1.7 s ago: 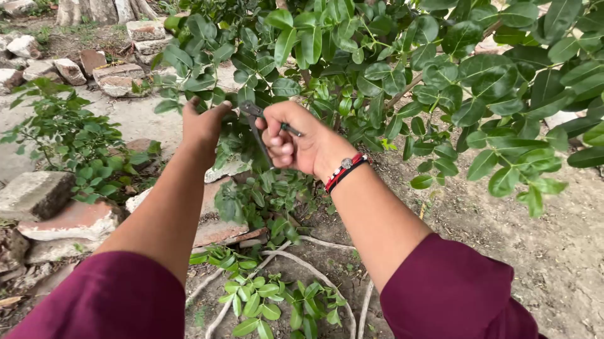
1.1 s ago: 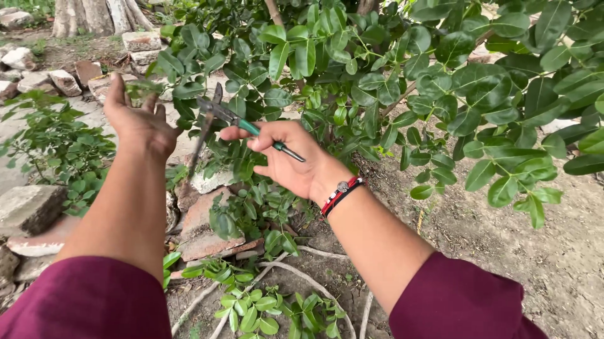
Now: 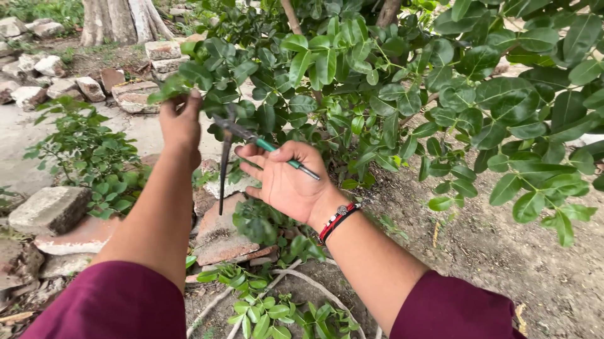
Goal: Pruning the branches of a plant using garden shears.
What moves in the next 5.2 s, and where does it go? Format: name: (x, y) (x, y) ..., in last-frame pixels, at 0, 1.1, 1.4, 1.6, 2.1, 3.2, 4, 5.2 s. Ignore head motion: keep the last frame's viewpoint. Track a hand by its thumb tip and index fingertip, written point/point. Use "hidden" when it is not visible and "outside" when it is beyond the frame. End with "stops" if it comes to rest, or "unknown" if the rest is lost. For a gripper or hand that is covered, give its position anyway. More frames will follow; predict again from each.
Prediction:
green-handled garden shears: (240, 137) (257, 130) (254, 132) (251, 135) (248, 132) (240, 130) (245, 156) (252, 116)
left hand: (193, 91)/(186, 93) (198, 104)/(220, 101) (198, 109)/(222, 107) (202, 109)/(233, 110) (211, 116)/(238, 119) (207, 116)/(220, 113) (201, 115)/(210, 114) (195, 115)/(214, 112)
right hand: (278, 154)/(254, 155) (266, 140)/(259, 145) (252, 131)/(246, 146) (249, 128)/(246, 144) (247, 115)/(236, 125) (235, 129)/(228, 149) (231, 154)/(242, 162) (262, 126)/(256, 125)

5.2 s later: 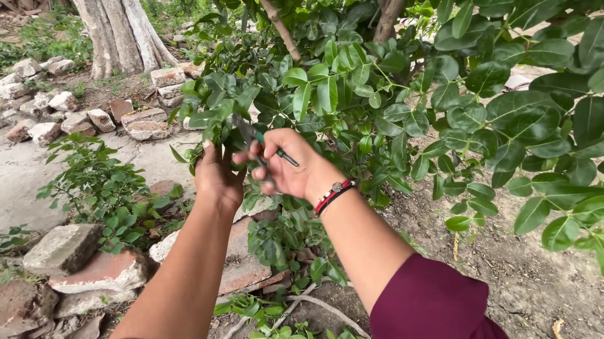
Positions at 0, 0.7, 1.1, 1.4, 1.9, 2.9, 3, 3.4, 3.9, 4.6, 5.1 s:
green-handled garden shears: (257, 143) (263, 115) (223, 98) (262, 116) (306, 130) (285, 126) (286, 128) (252, 170) (260, 165) (250, 161) (249, 135)
left hand: (203, 144)/(221, 139) (204, 147)/(211, 146) (209, 147)/(217, 149) (209, 147)/(219, 144) (202, 146)/(207, 143) (202, 145)/(206, 143) (200, 142)/(207, 141) (199, 141)/(202, 142) (203, 141)/(208, 140) (200, 135)/(205, 133) (200, 138)/(214, 134)
right hand: (267, 152)/(261, 152) (282, 126)/(289, 135) (250, 121)/(241, 139) (284, 129)/(274, 141) (268, 161)/(263, 148) (290, 169)/(262, 144) (286, 176)/(264, 152) (255, 202)/(253, 200) (269, 189)/(243, 181) (262, 189)/(253, 192) (283, 173)/(228, 149)

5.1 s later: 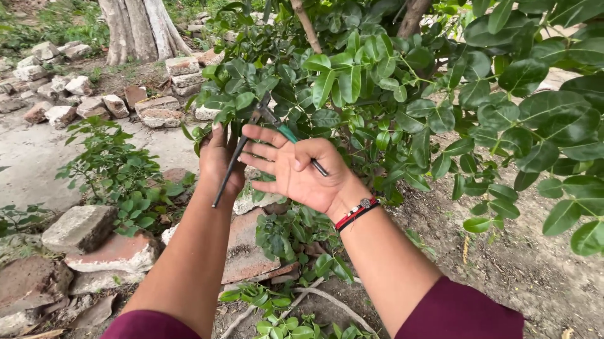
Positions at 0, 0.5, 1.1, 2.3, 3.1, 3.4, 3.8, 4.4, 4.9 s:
green-handled garden shears: (269, 122) (270, 147) (264, 143) (265, 140) (261, 146) (268, 147) (270, 144) (264, 141) (268, 148)
left hand: (214, 124)/(228, 122) (217, 123)/(222, 122) (219, 121)/(225, 120) (219, 126)/(223, 126) (226, 124)/(233, 123) (235, 130)/(238, 127) (234, 133)/(243, 131) (235, 139)/(235, 135) (238, 137)/(246, 138)
right hand: (301, 164)/(246, 136) (282, 164)/(272, 160) (267, 162)/(265, 158) (284, 163)/(270, 157) (263, 173)/(253, 165) (263, 171)/(259, 163) (275, 169)/(265, 168) (264, 155)/(264, 156) (271, 145)/(265, 145)

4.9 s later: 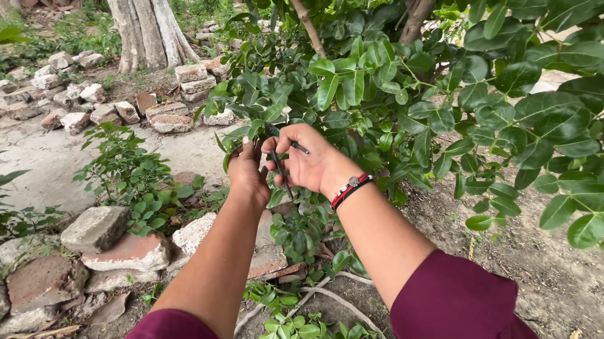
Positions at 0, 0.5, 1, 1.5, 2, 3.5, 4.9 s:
left hand: (246, 141)/(254, 141) (248, 138)/(253, 138) (249, 143)/(256, 143) (253, 136)/(260, 139) (247, 135)/(264, 136) (249, 130)/(248, 127) (254, 128)/(250, 124)
right hand: (280, 147)/(273, 148) (276, 151)/(267, 148) (282, 149)/(263, 147) (282, 150)/(261, 149) (281, 165)/(262, 162) (281, 172)/(283, 170) (285, 177)/(278, 171)

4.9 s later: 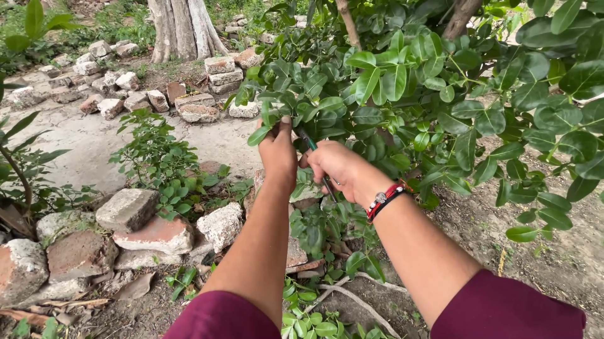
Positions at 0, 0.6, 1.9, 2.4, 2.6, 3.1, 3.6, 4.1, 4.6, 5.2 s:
green-handled garden shears: (309, 143) (310, 145) (315, 138) (317, 137) (319, 132) (345, 130) (344, 142) (332, 154) (330, 166) (323, 169)
small sprig of green leaves: hidden hidden hidden hidden hidden hidden hidden hidden (277, 148) (253, 194)
left hand: (284, 118)/(280, 113) (289, 118)/(285, 114) (280, 119)/(281, 115) (282, 122)/(295, 118) (272, 117)/(283, 114) (337, 142)/(313, 149) (309, 172)/(288, 162) (313, 152)/(317, 159) (294, 152)/(297, 156) (252, 157)/(253, 163)
right hand: (313, 169)/(307, 162) (309, 159)/(324, 162) (319, 157)/(308, 156) (327, 164)/(312, 160) (333, 169)/(317, 158) (363, 171)/(345, 158) (362, 177)/(342, 169) (339, 179)/(328, 181) (341, 193)/(327, 189) (338, 192)/(324, 191)

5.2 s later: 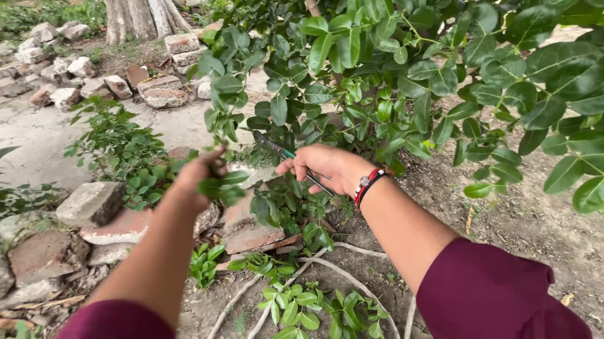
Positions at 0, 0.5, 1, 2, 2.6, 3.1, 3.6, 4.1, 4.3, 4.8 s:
green-handled garden shears: (283, 153) (254, 153) (255, 150) (290, 90) (231, 162) (231, 161) (218, 162) (232, 136) (221, 147) (222, 144)
small sprig of green leaves: (221, 186) (179, 161) (166, 156) (158, 162) (161, 155) (149, 151) (150, 149) (158, 148) (168, 148) (176, 151)
left hand: (215, 148)/(217, 153) (199, 133)/(202, 137) (181, 133)/(187, 137) (178, 142)/(176, 149) (188, 136)/(183, 142) (177, 134)/(173, 139) (176, 132)/(172, 135) (176, 130)/(178, 133) (188, 131)/(191, 134) (197, 134)/(202, 141)
right hand: (299, 175)/(287, 175) (279, 174)/(250, 174) (257, 159)/(253, 171) (325, 135)/(295, 129) (237, 166)/(244, 178) (225, 167)/(225, 179) (212, 180)/(217, 186) (214, 167)/(221, 168) (197, 171)/(201, 174) (207, 145)/(210, 160)

